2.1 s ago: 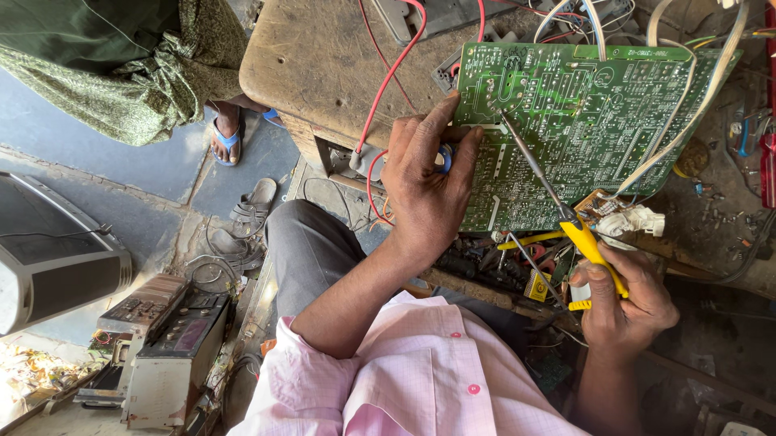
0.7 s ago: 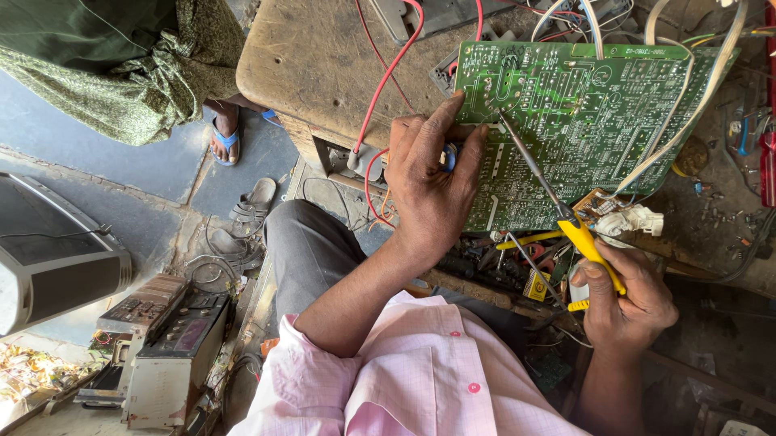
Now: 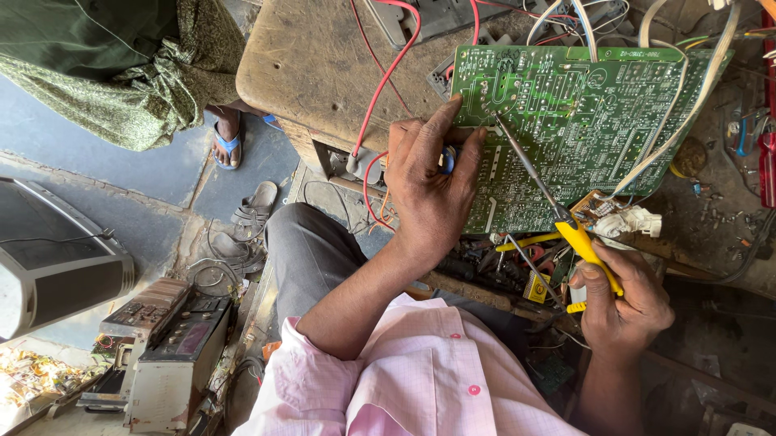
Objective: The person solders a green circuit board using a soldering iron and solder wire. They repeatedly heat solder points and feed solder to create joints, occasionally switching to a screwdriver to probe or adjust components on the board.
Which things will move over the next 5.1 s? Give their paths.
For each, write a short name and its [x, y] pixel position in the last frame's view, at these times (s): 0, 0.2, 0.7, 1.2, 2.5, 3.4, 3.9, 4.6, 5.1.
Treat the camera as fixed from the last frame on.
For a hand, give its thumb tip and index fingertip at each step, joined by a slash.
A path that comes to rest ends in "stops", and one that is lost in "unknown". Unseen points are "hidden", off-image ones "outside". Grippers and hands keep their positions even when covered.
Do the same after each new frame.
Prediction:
yellow-handled soldering iron: [570, 231] [569, 232] [567, 231] [571, 227] [571, 227] [569, 228] [572, 223] [588, 221] [626, 215]
blue spool of solder wire: [446, 160] [447, 159] [448, 158] [452, 155] [455, 152] [455, 148] [406, 148] stops
left hand: [480, 134]/[457, 98] [481, 133]/[458, 97] [481, 132]/[460, 96] [486, 129]/[464, 93] [490, 126]/[468, 90] [490, 121]/[466, 84] [440, 119]/[420, 95] [430, 132]/[412, 104] [430, 130]/[416, 103]
right hand: [585, 259]/[596, 244] [585, 260]/[595, 246] [583, 260]/[594, 244] [588, 255]/[597, 242] [585, 258]/[599, 245] [586, 257]/[596, 244] [592, 254]/[599, 242] [614, 253]/[619, 245] [648, 249]/[651, 239]

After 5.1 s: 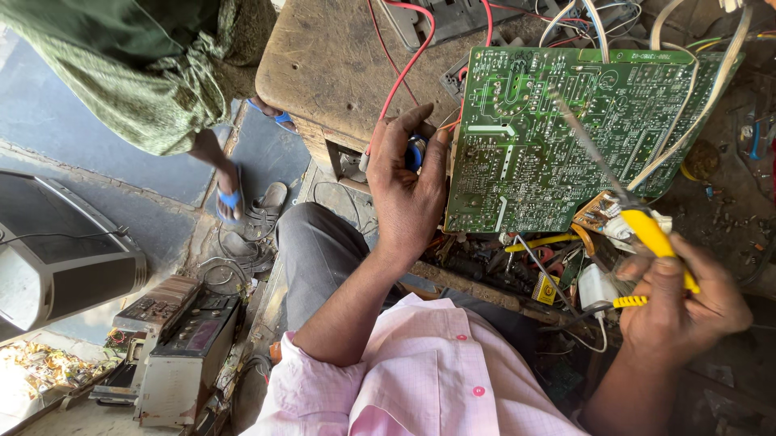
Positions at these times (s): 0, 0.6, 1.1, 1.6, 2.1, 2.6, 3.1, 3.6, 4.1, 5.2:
yellow-handled soldering iron: [638, 219] [593, 240] [565, 249] [559, 248] [549, 254] [508, 261] [494, 264] stops
blue spool of solder wire: [413, 154] [437, 139] [452, 106] [461, 103] [466, 110] hidden hidden hidden hidden hidden
left hand: [442, 133]/[429, 107] [473, 121]/[469, 87] [480, 105]/[504, 65] [486, 105]/[516, 65] [487, 109]/[518, 72] [494, 114]/[530, 76] [499, 113]/[537, 77] [499, 116]/[534, 79] stops
right hand: [661, 254]/[663, 244] [622, 276]/[621, 266] [589, 286]/[590, 274] [581, 286]/[583, 275] [565, 293]/[571, 280] [509, 306]/[526, 288] [487, 309]/[510, 291] [482, 306]/[507, 290] stops

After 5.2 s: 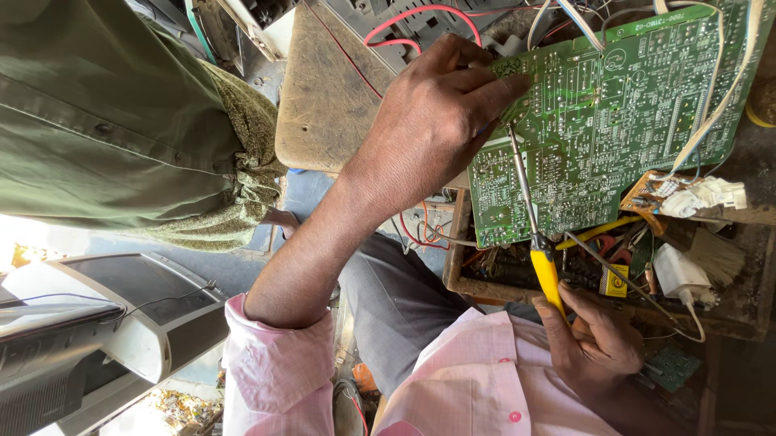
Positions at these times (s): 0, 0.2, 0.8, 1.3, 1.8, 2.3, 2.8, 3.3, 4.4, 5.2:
yellow-handled soldering iron: [542, 259] [545, 258] [555, 243] [632, 236] [641, 213] [657, 218] [654, 199] [673, 184] [736, 113] [732, 99]
blue spool of solder wire: hidden [470, 121] [412, 123] [391, 141] [428, 171] [335, 227] [259, 272] [443, 186] [472, 164] [478, 161]
left hand: [500, 112]/[524, 72] [494, 110]/[515, 70] [448, 114]/[449, 66] [431, 122]/[416, 92] [457, 146]/[444, 127] [226, 265]/[201, 268] [266, 245]/[256, 242] [471, 152]/[447, 137] [496, 136]/[473, 115] [502, 136]/[481, 111]
right hand: [543, 304]/[566, 287] [548, 302]/[570, 286] [571, 286]/[585, 270] [663, 278]/[671, 265] [680, 248]/[681, 240] [700, 252]/[703, 245] [698, 234]/[698, 226] [723, 213]/[723, 206] outside outside

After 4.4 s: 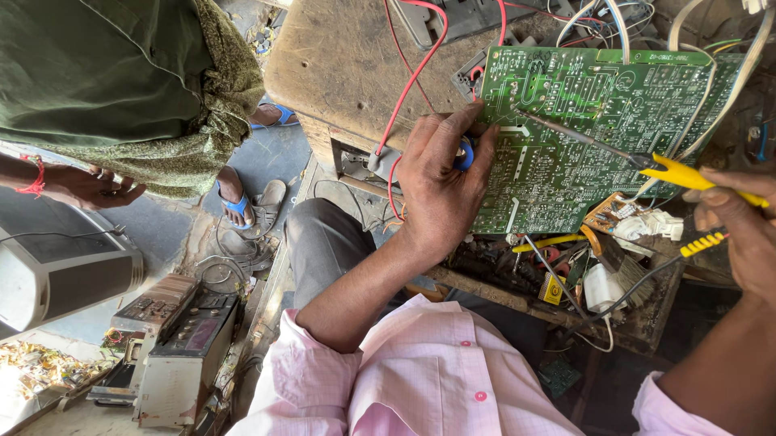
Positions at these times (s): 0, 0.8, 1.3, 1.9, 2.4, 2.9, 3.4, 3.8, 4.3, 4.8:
yellow-handled soldering iron: [667, 171] [668, 158] [672, 154] [673, 153] [670, 175] [630, 209] [605, 223] [584, 231] [576, 235] [568, 238]
right hand: [712, 190]/[709, 176] [715, 172]/[712, 164] [717, 164]/[710, 149] [706, 151]/[702, 145] [722, 191]/[716, 181] [668, 242]/[672, 226] [638, 253]/[647, 237] [609, 264]/[620, 249] [598, 269]/[607, 252] [587, 272]/[598, 255]

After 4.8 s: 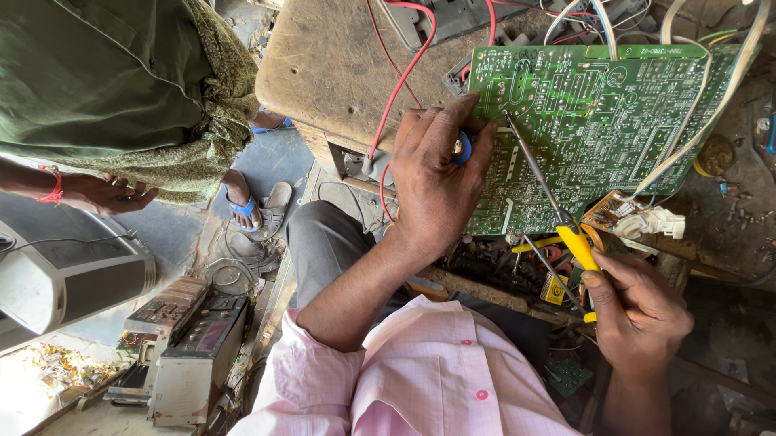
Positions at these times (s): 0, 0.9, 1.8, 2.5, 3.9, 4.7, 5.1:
yellow-handled soldering iron: [571, 236] [571, 236] outside outside outside stops
blue spool of solder wire: [461, 148] [460, 146] [366, 143] [343, 136] hidden [328, 65] [365, 75]
long screwdriver with red handle: hidden hidden hidden hidden hidden outside [722, 323]
left hand: [489, 129]/[479, 95] [488, 129]/[478, 95] [416, 119]/[394, 92] [388, 111]/[368, 90] unknown
right hand: [591, 271]/[603, 254] [588, 273]/[602, 257] outside outside [760, 358]/[757, 353] [711, 278]/[747, 281] [628, 232]/[649, 235]

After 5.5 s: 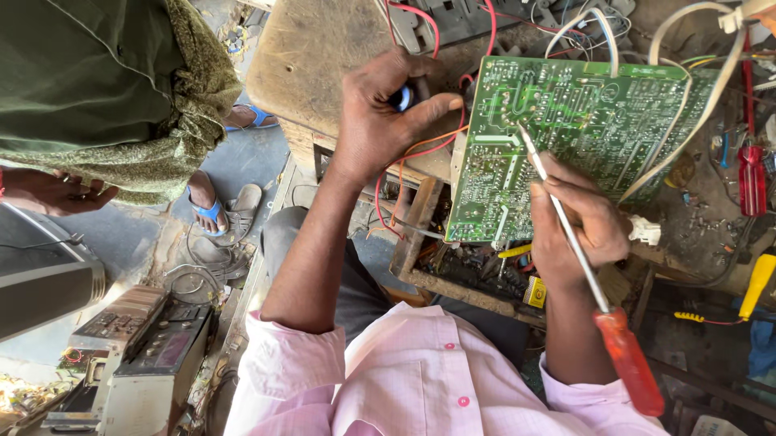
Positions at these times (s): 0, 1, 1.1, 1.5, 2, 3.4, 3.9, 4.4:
long screwdriver with red handle: [589, 274] [579, 275] [583, 277] [582, 277] [579, 278] [598, 274] [602, 255] [611, 255]
right hand: [533, 182]/[552, 185] [525, 183]/[543, 184] [527, 187]/[543, 187] [529, 184]/[544, 185] [520, 182]/[532, 184] [527, 192]/[540, 180] [538, 168]/[550, 157] [544, 168]/[554, 155]

